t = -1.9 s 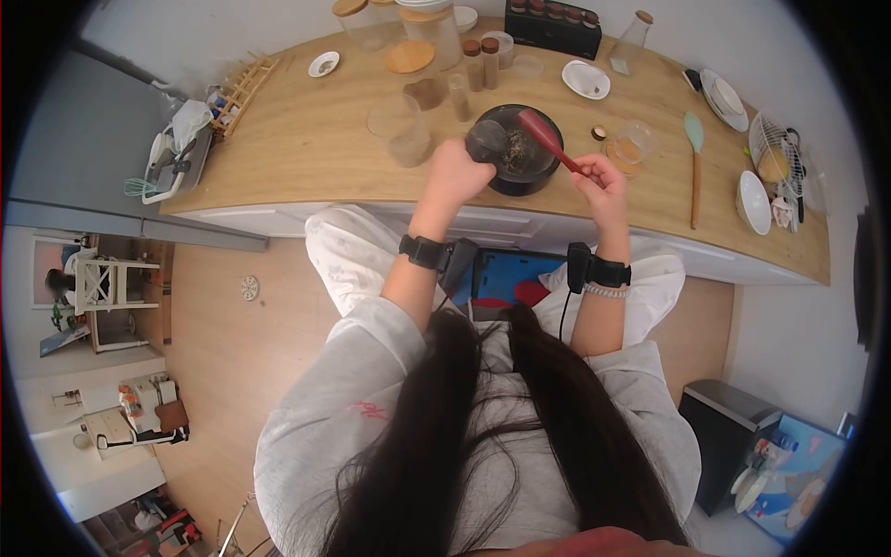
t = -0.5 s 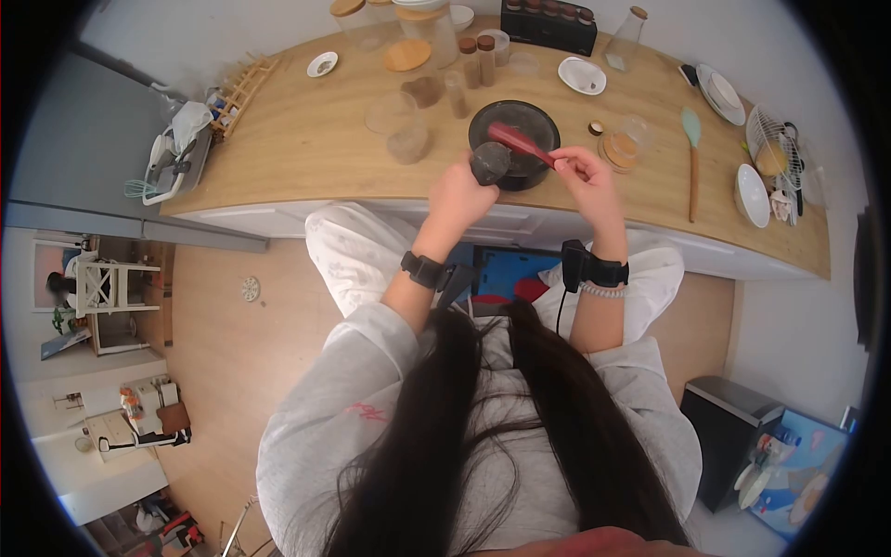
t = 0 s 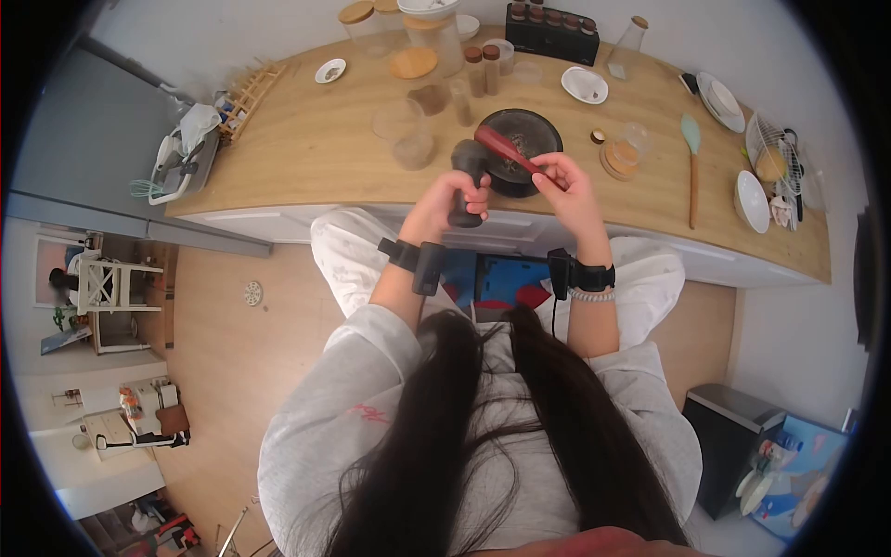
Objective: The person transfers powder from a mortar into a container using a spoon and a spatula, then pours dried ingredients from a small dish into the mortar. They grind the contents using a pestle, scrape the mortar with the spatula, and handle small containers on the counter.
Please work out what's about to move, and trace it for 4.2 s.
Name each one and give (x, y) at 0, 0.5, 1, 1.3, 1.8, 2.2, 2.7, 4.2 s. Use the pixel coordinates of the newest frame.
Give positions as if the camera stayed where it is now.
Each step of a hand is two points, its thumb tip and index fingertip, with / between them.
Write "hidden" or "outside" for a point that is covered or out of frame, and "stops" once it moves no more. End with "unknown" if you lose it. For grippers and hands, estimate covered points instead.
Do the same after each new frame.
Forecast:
black stone pestle: (468, 181) (445, 188) (469, 181) (478, 164) (481, 178) (487, 178) (479, 179) (481, 156)
red silicone spatula: (517, 156) (533, 137) (545, 135) (545, 147) (553, 147) (544, 154) stops
left hand: (473, 190)/(483, 184) (436, 199)/(452, 185) (454, 205)/(475, 188) (468, 159)/(477, 149) (463, 161)/(473, 157) (471, 160)/(480, 160) (463, 159)/(469, 164) (467, 153)/(490, 156)
right hand: (537, 176)/(535, 163) (552, 164)/(553, 150) (563, 166)/(564, 148) (561, 171)/(560, 152) (555, 156)/(554, 148) (542, 160)/(545, 151) stops

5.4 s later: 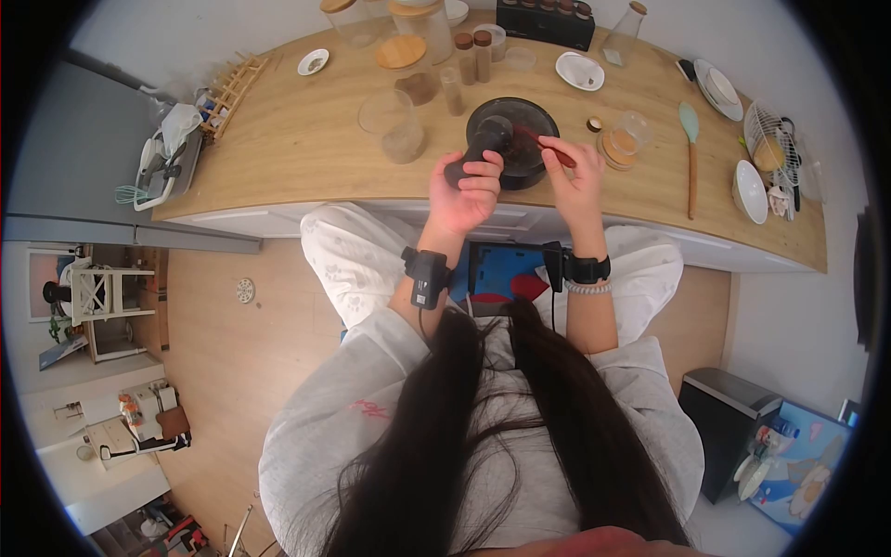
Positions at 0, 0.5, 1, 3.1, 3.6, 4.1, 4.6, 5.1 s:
red silicone spatula: (547, 148) (548, 150) (551, 154) (576, 87) (566, 83) (552, 84) stops
right hand: (543, 156)/(544, 148) (544, 155)/(546, 150) (545, 154)/(548, 150) (577, 105)/(583, 97) (566, 115)/(578, 101) (545, 105)/(547, 87) (479, 192)/(462, 164) (485, 189)/(463, 161)

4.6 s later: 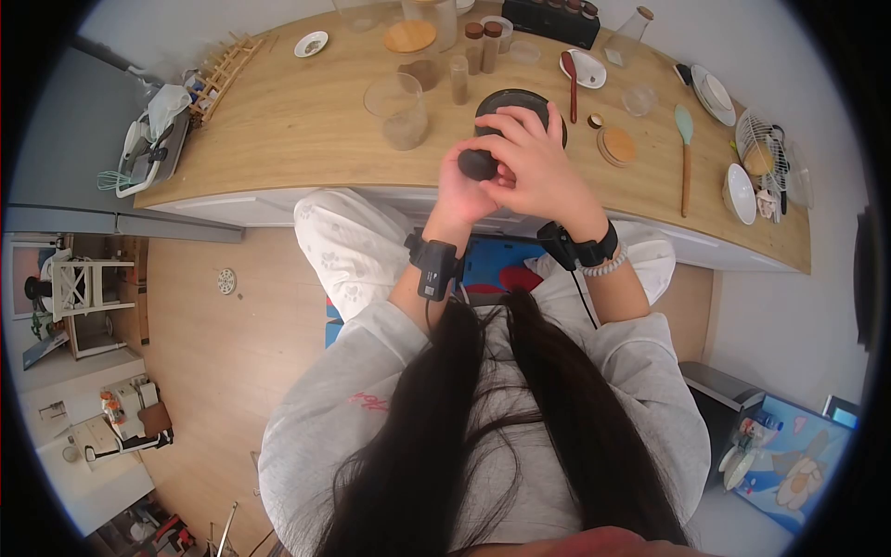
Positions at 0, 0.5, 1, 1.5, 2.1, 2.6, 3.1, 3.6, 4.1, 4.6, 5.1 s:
black stone pestle: (483, 152) (485, 152) (487, 153) (505, 132) (573, 56) (613, 52) (613, 59) (613, 58) (612, 54) (601, 56) (593, 61)
left hand: (472, 139)/(498, 133) (474, 140)/(503, 129) (473, 139)/(507, 129) (474, 133)/(518, 137) (473, 131)/(525, 143) (475, 130)/(525, 143) (478, 132)/(526, 143) stops
right hand: (495, 180)/(480, 151) (498, 178)/(479, 148) (501, 173)/(477, 145) (506, 160)/(503, 123) (570, 44)/(584, 40) (608, 39)/(621, 51) (615, 48)/(622, 58) (626, 51)/(627, 61) (629, 50)/(630, 58) (614, 51)/(615, 60) (606, 56)/(611, 62)

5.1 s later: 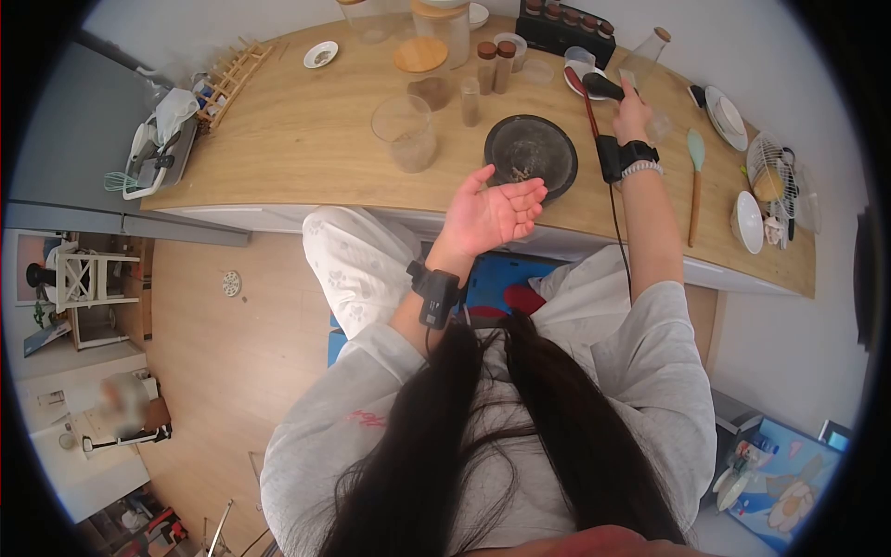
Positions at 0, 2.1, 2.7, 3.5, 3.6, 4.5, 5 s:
black stone pestle: (608, 88) (556, 101) (556, 101) (556, 101) (556, 101) (556, 101) (577, 106)
small white square dish: (586, 82) (586, 82) (592, 78) (744, 234) (695, 209) (568, 127) (562, 124)
left hand: (490, 165)/(540, 183) (493, 167)/(542, 184) (494, 168)/(543, 184) (500, 120)/(512, 133) (504, 108)/(503, 118) (513, 110)/(507, 121) (513, 109)/(504, 120)
right hand: (621, 79)/(626, 85) (606, 97)/(612, 99) (594, 91)/(592, 91) (609, 101)/(595, 87) (596, 104)/(579, 90) (566, 110)/(582, 104) (571, 111)/(584, 104)

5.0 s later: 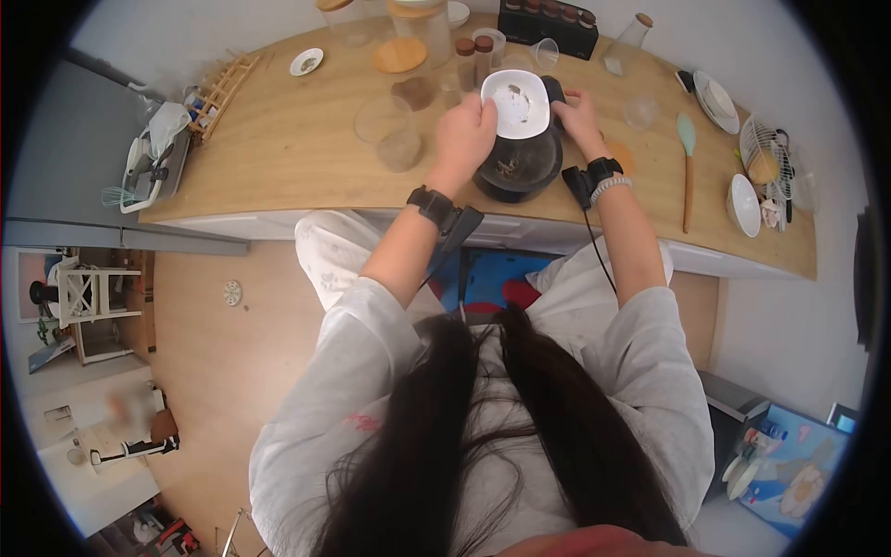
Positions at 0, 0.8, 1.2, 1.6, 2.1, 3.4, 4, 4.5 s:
black stone pestle: (555, 95) (547, 124) (541, 123) (543, 118) (539, 115) (535, 149) stops
right hand: (553, 101)/(567, 94) (558, 133)/(561, 114) (554, 131)/(559, 114) (554, 115)/(559, 107) (552, 92)/(554, 99) (538, 156)/(544, 141) (560, 112)/(563, 118) (559, 97)/(559, 109)

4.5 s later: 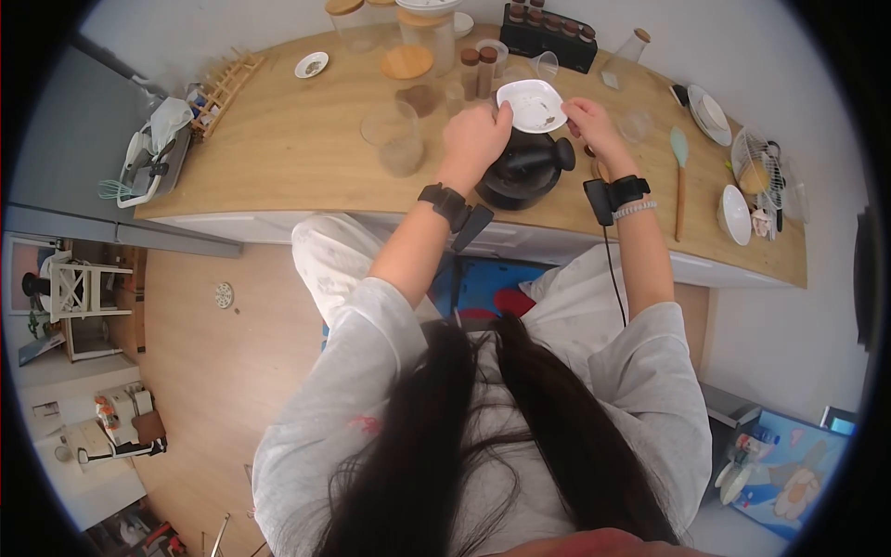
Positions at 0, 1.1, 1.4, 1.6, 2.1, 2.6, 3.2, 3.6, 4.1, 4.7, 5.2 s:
black stone pestle: (539, 157) (537, 156) (521, 134) (528, 132) (538, 124) (533, 132) (514, 134) (539, 128) (524, 131) (517, 132) (517, 135)
small white square dish: (532, 106) (583, 88) stops
right hand: (560, 109)/(559, 120) (534, 150)/(551, 136) (506, 127)/(520, 113) (516, 134)/(527, 121) (520, 115)/(535, 95) (520, 124)/(530, 104) (508, 128)/(515, 110) (523, 122)/(533, 105) (518, 133)/(526, 116) (501, 145)/(512, 125) (498, 149)/(513, 130)

